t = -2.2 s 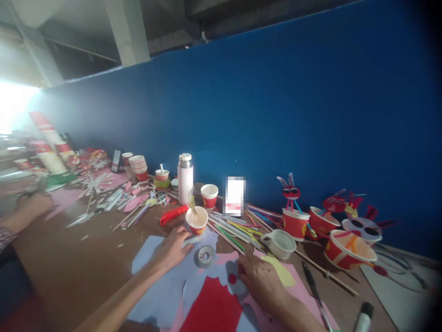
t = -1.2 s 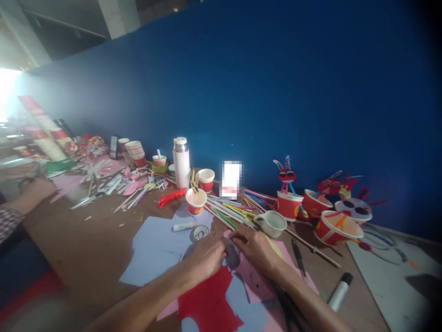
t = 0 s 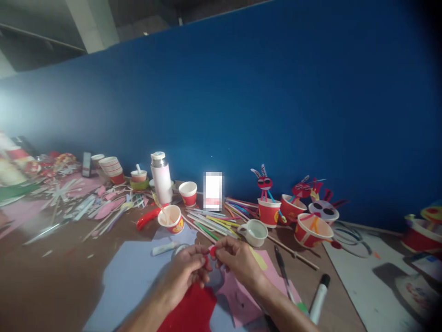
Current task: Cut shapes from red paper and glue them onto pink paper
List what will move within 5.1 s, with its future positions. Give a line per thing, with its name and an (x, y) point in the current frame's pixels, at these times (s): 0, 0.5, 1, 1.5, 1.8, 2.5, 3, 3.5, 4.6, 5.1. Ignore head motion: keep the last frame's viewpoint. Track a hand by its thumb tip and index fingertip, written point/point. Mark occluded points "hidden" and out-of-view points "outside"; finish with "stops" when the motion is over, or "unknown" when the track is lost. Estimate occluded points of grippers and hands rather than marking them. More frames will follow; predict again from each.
small red paper circle: (212, 251) (209, 257) (205, 260) (198, 259) (201, 277) (194, 273) (197, 271) (195, 271) (195, 270) (129, 245)
black-handled scissors: (276, 321) (276, 321) (276, 321) (276, 321) (276, 321) (254, 302) outside outside hidden hidden
thin black pen: (285, 275) (285, 275) (285, 275) (285, 275) (285, 275) (285, 275) (285, 275) (285, 275) (265, 266) (235, 272)
right hand: (218, 251)/(215, 252) (215, 256)/(213, 257) (210, 263)/(211, 261) (246, 225)/(247, 239) (259, 249)/(261, 261) (256, 302)/(254, 302) outside/(251, 316) (308, 254)/(306, 260) (276, 274)/(282, 288) (236, 268)/(243, 282)

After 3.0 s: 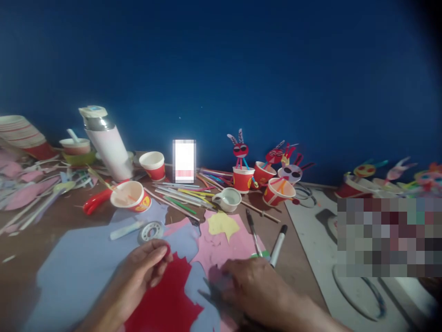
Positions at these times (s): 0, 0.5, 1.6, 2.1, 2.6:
small red paper circle: (168, 249) (166, 250) (160, 251) (45, 247) (49, 273)
black-handled scissors: (224, 306) (240, 315) hidden hidden hidden
thin black pen: (253, 233) (253, 233) (236, 235) (204, 250) hidden
left hand: (169, 247)/(165, 251) (168, 247)/(162, 254) (160, 248)/(159, 256) (62, 235)/(62, 236) (64, 255)/(59, 259)
right hand: (234, 288)/(223, 276) (275, 215)/(272, 220) (247, 236)/(251, 246) (210, 238)/(216, 249) (121, 239)/(116, 239)

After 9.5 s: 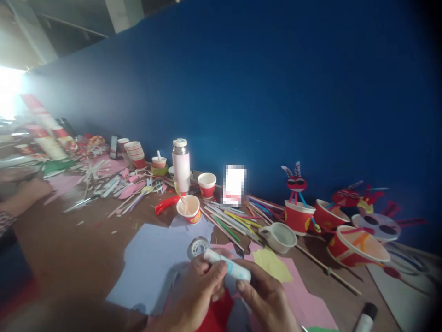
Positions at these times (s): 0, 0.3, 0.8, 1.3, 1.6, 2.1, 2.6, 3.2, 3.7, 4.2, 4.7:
white glue stick: (228, 266) (226, 268) (225, 270) (254, 253) (267, 253) (261, 260) (269, 264) (290, 254) (295, 256) (304, 252) (327, 262)
small red paper circle: hidden hidden hidden hidden hidden hidden hidden (232, 299) (272, 313) (275, 320) (275, 320)
clear glue stick cap: (208, 255) (206, 262) (207, 260) (226, 269) (238, 274) (258, 282) stops
right hand: (239, 279)/(232, 266) (245, 275)/(240, 291) (244, 281)/(239, 290) (258, 262)/(255, 255) (272, 260)/(270, 248) (264, 263)/(261, 255) (277, 257)/(269, 261) (300, 248)/(292, 256) (306, 249)/(297, 254) (320, 246)/(304, 245) (340, 262)/(324, 257)

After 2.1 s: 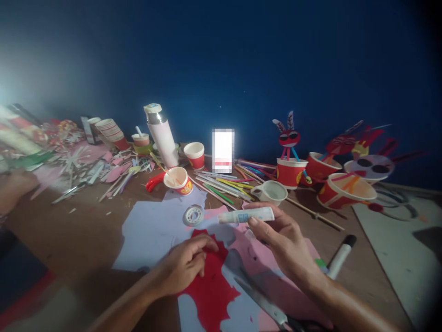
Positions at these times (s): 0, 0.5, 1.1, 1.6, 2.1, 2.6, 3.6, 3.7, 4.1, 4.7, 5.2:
white glue stick: (247, 216) (254, 218) (274, 206) (279, 206) (289, 201) (313, 207) (281, 257) (280, 257) (280, 259) (279, 256) (279, 253)
small red paper circle: hidden hidden (226, 250) (262, 255) (265, 260) stops
left hand: (204, 255)/(216, 252) (210, 256)/(211, 250) (227, 256)/(223, 263) (265, 254)/(265, 263) (252, 278)/(269, 275) (254, 283)/(267, 276) (254, 288)/(261, 290) (252, 289)/(259, 292) (252, 284)/(261, 283) (253, 281)/(259, 285) (253, 282)/(259, 286)
right hand: (249, 218)/(247, 212) (262, 210)/(255, 215) (285, 197)/(277, 207) (291, 197)/(282, 204) (306, 192)/(289, 194) (327, 204)/(310, 203) (275, 257)/(272, 255) (275, 256)/(275, 257) (272, 258)/(273, 261) (272, 256)/(275, 260) (274, 255)/(279, 262)

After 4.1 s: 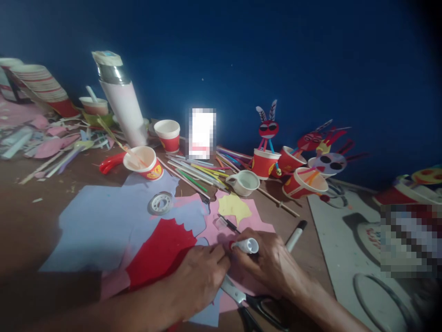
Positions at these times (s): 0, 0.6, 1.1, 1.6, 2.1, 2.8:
white glue stick: (246, 246) (246, 244) (246, 241) (245, 243) (244, 239) (258, 226)
left hand: (217, 271)/(226, 269) (219, 269)/(224, 271) (218, 270)/(223, 272) (217, 270)/(222, 274) (214, 268)/(222, 273) (222, 255)/(227, 262)
right hand: (239, 246)/(239, 249) (239, 244)/(241, 248) (241, 243)/(245, 249) (238, 242)/(241, 248) (240, 243)/(243, 246) (255, 226)/(253, 233)

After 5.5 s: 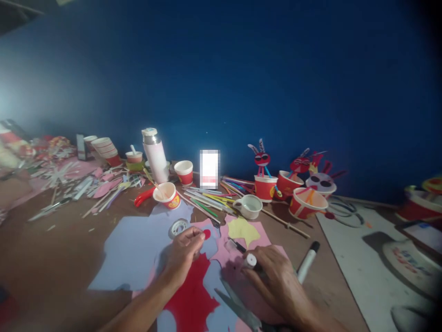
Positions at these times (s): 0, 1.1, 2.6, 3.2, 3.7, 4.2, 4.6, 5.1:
white glue stick: (250, 262) (208, 259) (232, 242) (208, 231) (204, 238) stops
small red paper circle: hidden hidden (231, 278) (214, 252) stops
right hand: (247, 267)/(247, 266) (210, 275)/(205, 254) (223, 252)/(220, 223) (224, 234)/(219, 257) (216, 243)/(212, 274) unknown

